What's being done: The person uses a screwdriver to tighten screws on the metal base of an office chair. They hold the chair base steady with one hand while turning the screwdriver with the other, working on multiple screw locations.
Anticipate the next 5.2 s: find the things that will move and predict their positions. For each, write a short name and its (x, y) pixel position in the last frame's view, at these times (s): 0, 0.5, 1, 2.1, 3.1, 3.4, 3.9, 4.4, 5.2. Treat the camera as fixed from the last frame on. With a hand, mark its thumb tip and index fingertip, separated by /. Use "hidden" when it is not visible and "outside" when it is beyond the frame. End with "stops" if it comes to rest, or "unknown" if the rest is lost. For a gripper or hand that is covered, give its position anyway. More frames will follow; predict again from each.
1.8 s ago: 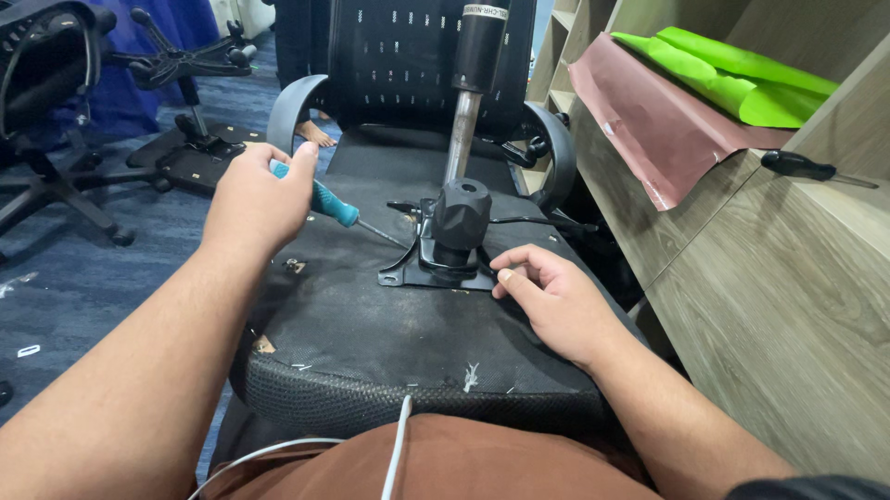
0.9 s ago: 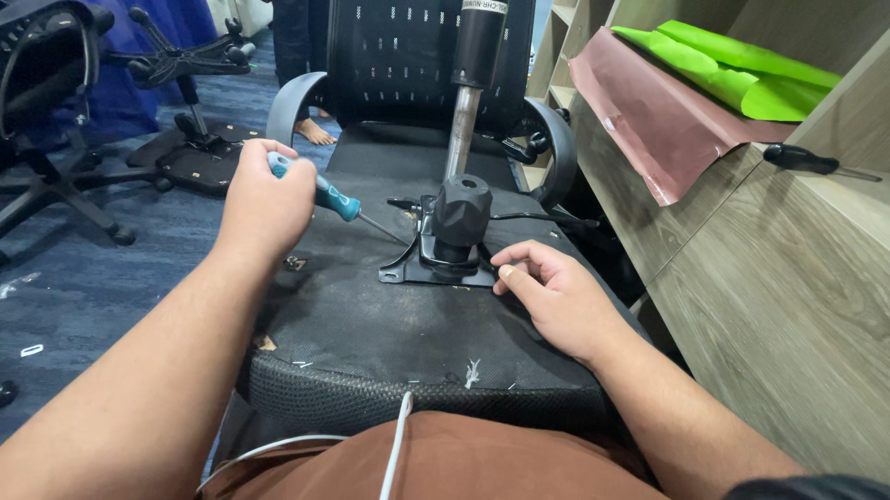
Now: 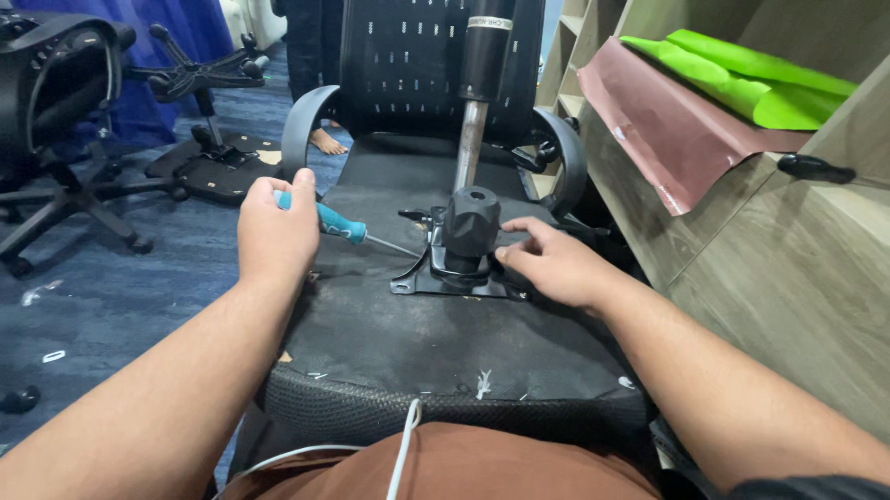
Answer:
left hand: (305, 175)/(297, 200) (299, 185)/(294, 196) (304, 191)/(287, 196) (305, 193)/(282, 179) (314, 178)/(292, 198) (311, 190)/(285, 190) (319, 178)/(299, 200) (306, 186)/(295, 191) (316, 189)/(296, 197)
right hand: (500, 256)/(503, 230) (495, 280)/(494, 244) (489, 282)/(478, 254) (486, 291)/(477, 247) (486, 287)/(476, 246) (486, 280)/(474, 233) stops

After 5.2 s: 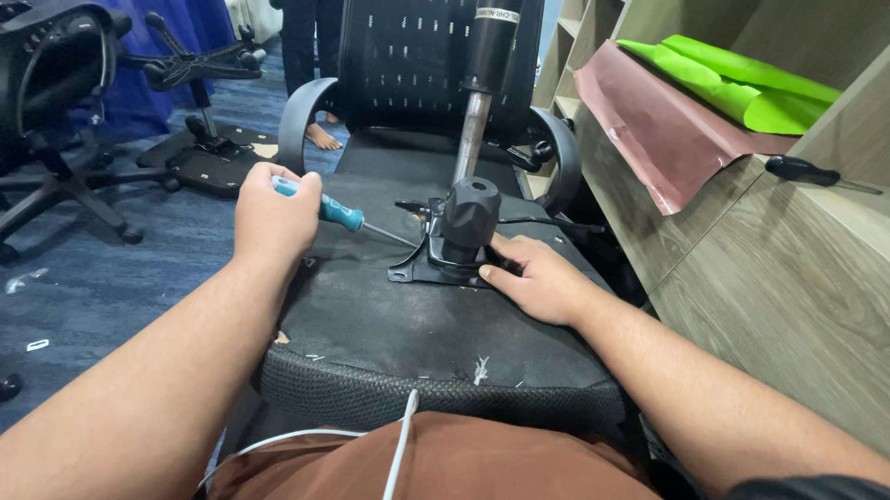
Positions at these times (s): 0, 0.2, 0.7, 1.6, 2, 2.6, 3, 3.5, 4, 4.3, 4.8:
teal-handled screwdriver: (345, 217) (345, 212) (342, 215) (340, 216) (342, 215) (343, 212) (345, 213) (345, 206) stops
left hand: (316, 178)/(295, 184) (312, 177)/(288, 173) (307, 175)/(286, 175) (307, 178)/(285, 183) (307, 177)/(282, 181) (301, 168)/(287, 176) (306, 178)/(287, 185) (306, 162)/(271, 158) (317, 160)/(299, 169) (319, 152)/(313, 167) (321, 158)/(301, 150)
right hand: (485, 274)/(472, 227) (484, 274)/(471, 227) (485, 274)/(473, 227) (483, 273)/(473, 222) (482, 271)/(471, 223) (481, 271)/(470, 224) (483, 270)/(474, 225) (477, 266)/(470, 238) (477, 270)/(470, 241) stops

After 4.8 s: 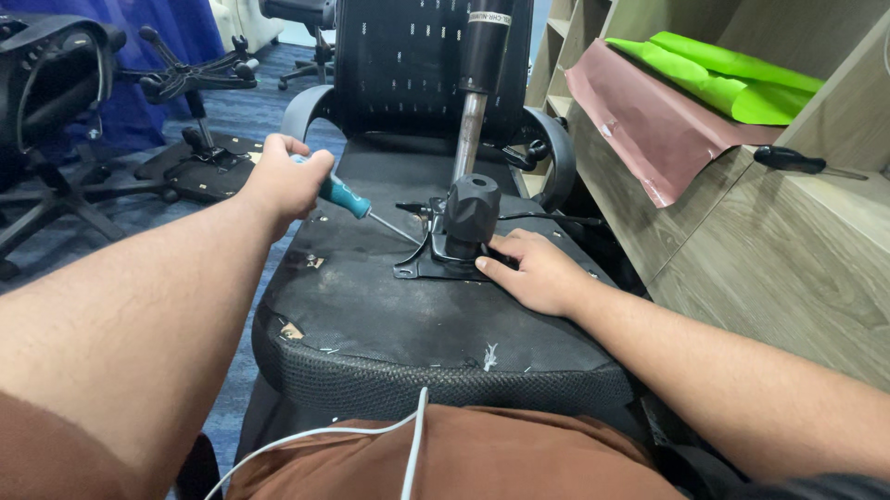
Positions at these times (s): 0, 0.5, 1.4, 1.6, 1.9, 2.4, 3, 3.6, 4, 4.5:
teal-handled screwdriver: (353, 203) (353, 205) (359, 191) (358, 192) (361, 185) (358, 194) (351, 206) stops
left hand: (326, 161)/(306, 154) (327, 165)/(314, 167) (331, 142)/(324, 143) (339, 143)/(314, 153) (336, 137)/(325, 147) (329, 147)/(318, 161) (331, 165)/(314, 191) (325, 168)/(315, 193) (328, 176)/(310, 208) (325, 167)/(306, 195)

